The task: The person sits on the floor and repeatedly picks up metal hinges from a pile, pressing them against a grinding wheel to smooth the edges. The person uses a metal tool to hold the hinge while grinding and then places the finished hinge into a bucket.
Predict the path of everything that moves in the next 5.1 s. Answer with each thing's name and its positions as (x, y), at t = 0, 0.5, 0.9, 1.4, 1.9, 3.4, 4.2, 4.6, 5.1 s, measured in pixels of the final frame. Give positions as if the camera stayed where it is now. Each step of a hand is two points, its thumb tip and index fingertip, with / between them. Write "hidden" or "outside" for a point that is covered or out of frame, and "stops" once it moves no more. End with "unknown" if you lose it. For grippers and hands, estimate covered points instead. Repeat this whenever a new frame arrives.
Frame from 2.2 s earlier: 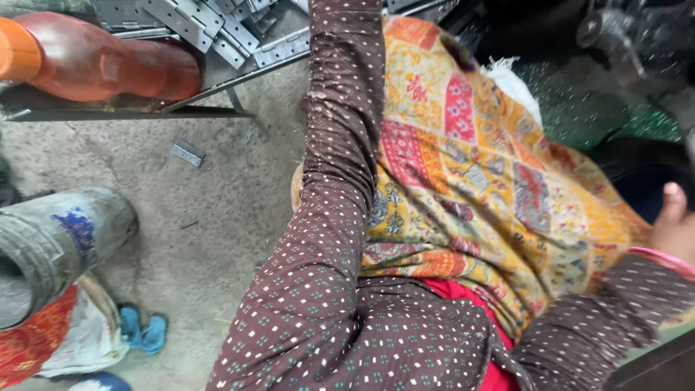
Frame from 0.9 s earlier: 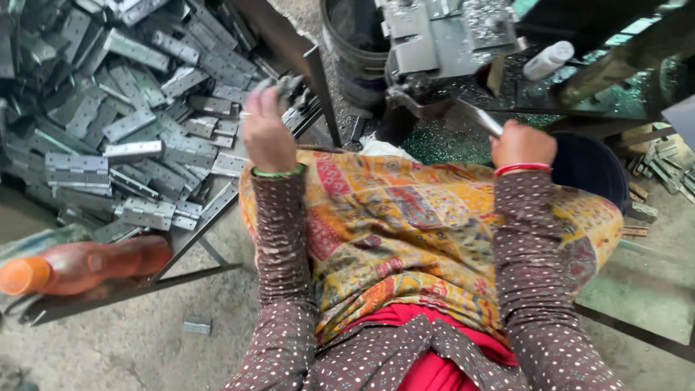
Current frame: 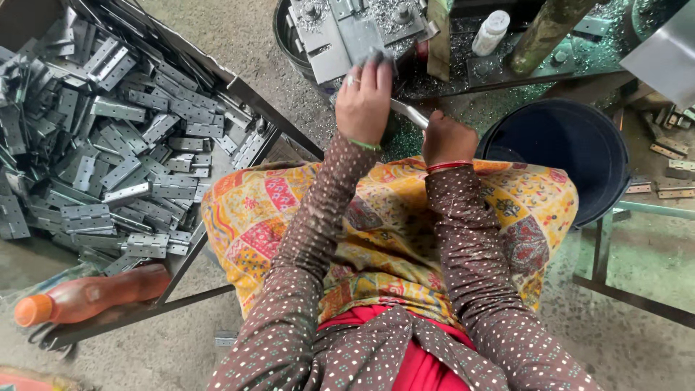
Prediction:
bent metal lever handle: (408, 112) (409, 121) (414, 139) (414, 125) (411, 138) (412, 137) (409, 118) stops
steel hinge: (371, 59) (351, 36) (349, 41) (348, 39) (350, 37) (336, 27) (346, 28) (341, 48) (351, 41)
left hand: (384, 75)/(381, 58) (361, 67)/(355, 53) (363, 64)/(356, 54) (366, 63)/(360, 58) (362, 59)/(360, 48) (355, 43)/(352, 42) (366, 32)/(360, 29) (337, 61)/(317, 39) (373, 62)/(355, 45)
right hand: (430, 129)/(438, 128) (436, 133)/(438, 134) (432, 158)/(442, 152) (433, 151)/(444, 139) (420, 178)/(437, 154) (420, 165)/(433, 154) (427, 121)/(439, 124) (427, 125)/(438, 128) (421, 141)/(437, 134)

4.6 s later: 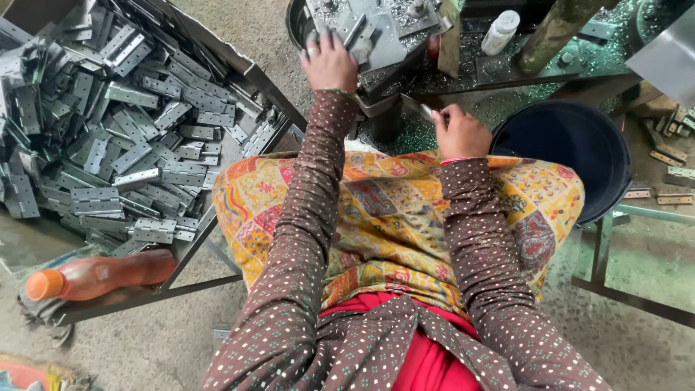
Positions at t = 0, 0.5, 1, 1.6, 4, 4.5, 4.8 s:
bent metal lever handle: (419, 108) (419, 111) (421, 127) (421, 125) (414, 99) (417, 102) (424, 106)
steel hinge: (354, 35) (360, 28) (362, 25) (360, 26) (313, 3) stops
left hand: (349, 49)/(330, 27) (384, 50)/(367, 34) (385, 54)/(371, 35) (384, 40)/(371, 35) (212, 109)/(209, 110) unknown
right hand: (435, 113)/(446, 117) (429, 130)/(445, 123) (426, 168)/(445, 141) (423, 167)/(443, 134) (433, 107)/(440, 108) (437, 107)/(443, 107) (442, 109)/(447, 109)

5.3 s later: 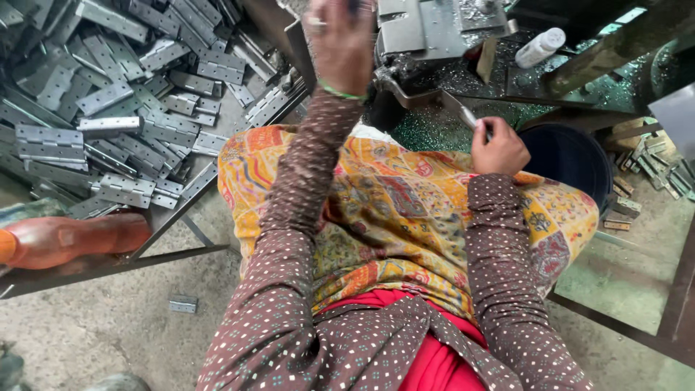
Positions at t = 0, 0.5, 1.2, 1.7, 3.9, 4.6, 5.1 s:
bent metal lever handle: (459, 110) (456, 111) (458, 114) (448, 125) (449, 126) (462, 112) (464, 110)
steel hinge: (353, 9) (426, 41) (433, 17) (432, 13) hidden (475, 61) (409, 2)
left hand: (363, 15)/outside (433, 69)/(420, 32) (441, 32)/(433, 5) (442, 36)/(432, 10) (428, 11)/(423, 8) (447, 64)/(449, 47) (435, 16)/outside
right hand: (482, 120)/(486, 121) (476, 121)/(481, 123) (469, 138)/(482, 132) (456, 157)/(474, 140) (449, 158)/(472, 144) (478, 120)/(487, 122) (480, 121)/(487, 123)

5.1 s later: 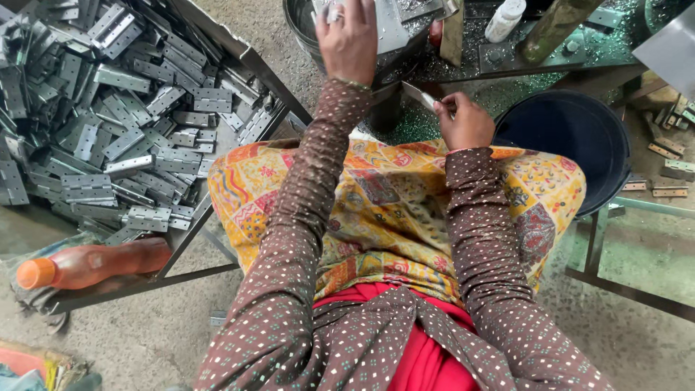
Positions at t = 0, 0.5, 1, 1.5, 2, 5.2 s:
bent metal lever handle: (420, 97) (416, 99) (419, 104) (419, 117) (417, 122) (421, 89)
steel hinge: (339, 9) (362, 24) (371, 21) (370, 20) (369, 25) hidden
left hand: (368, 15)/outside (374, 57)/(357, 35) (382, 41)/(368, 21) (379, 40)/(370, 23) (381, 33)/(369, 25) (212, 101)/(209, 94)
right hand: (437, 104)/(447, 105) (433, 106)/(442, 108) (432, 128)/(446, 117) (431, 152)/(445, 135) (423, 155)/(443, 134) (441, 96)/(447, 95)

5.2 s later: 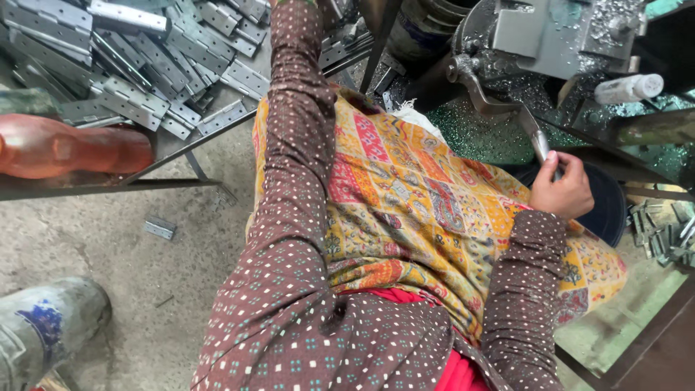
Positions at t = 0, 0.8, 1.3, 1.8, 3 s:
bent metal lever handle: (535, 136) (528, 135) (528, 137) (507, 147) (512, 147)
steel hinge: hidden (519, 39) (543, 31) (542, 38) (542, 28)
left hand: (292, 4)/outside (511, 60)/(521, 49) (524, 69)/(532, 44) (531, 58)/(536, 35) (533, 50)/(532, 39)
right hand: (553, 156)/(558, 158) (545, 153)/(547, 160) (544, 155)/(546, 162) (506, 183)/(515, 180) (519, 177)/(526, 171)

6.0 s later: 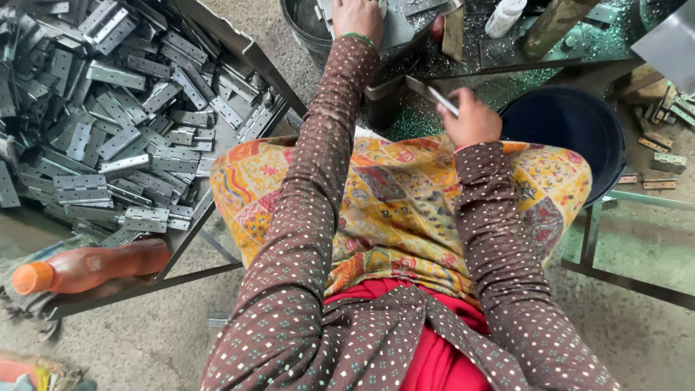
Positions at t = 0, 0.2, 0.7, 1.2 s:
steel hinge: (369, 4) (388, 17) (391, 16) (383, 31)
left hand: (374, 19)/(373, 21) (392, 47)/(386, 42) (387, 42)/(386, 25) (386, 38)/(387, 28)
right hand: (441, 110)/(456, 100) (448, 91)/(458, 93) stops

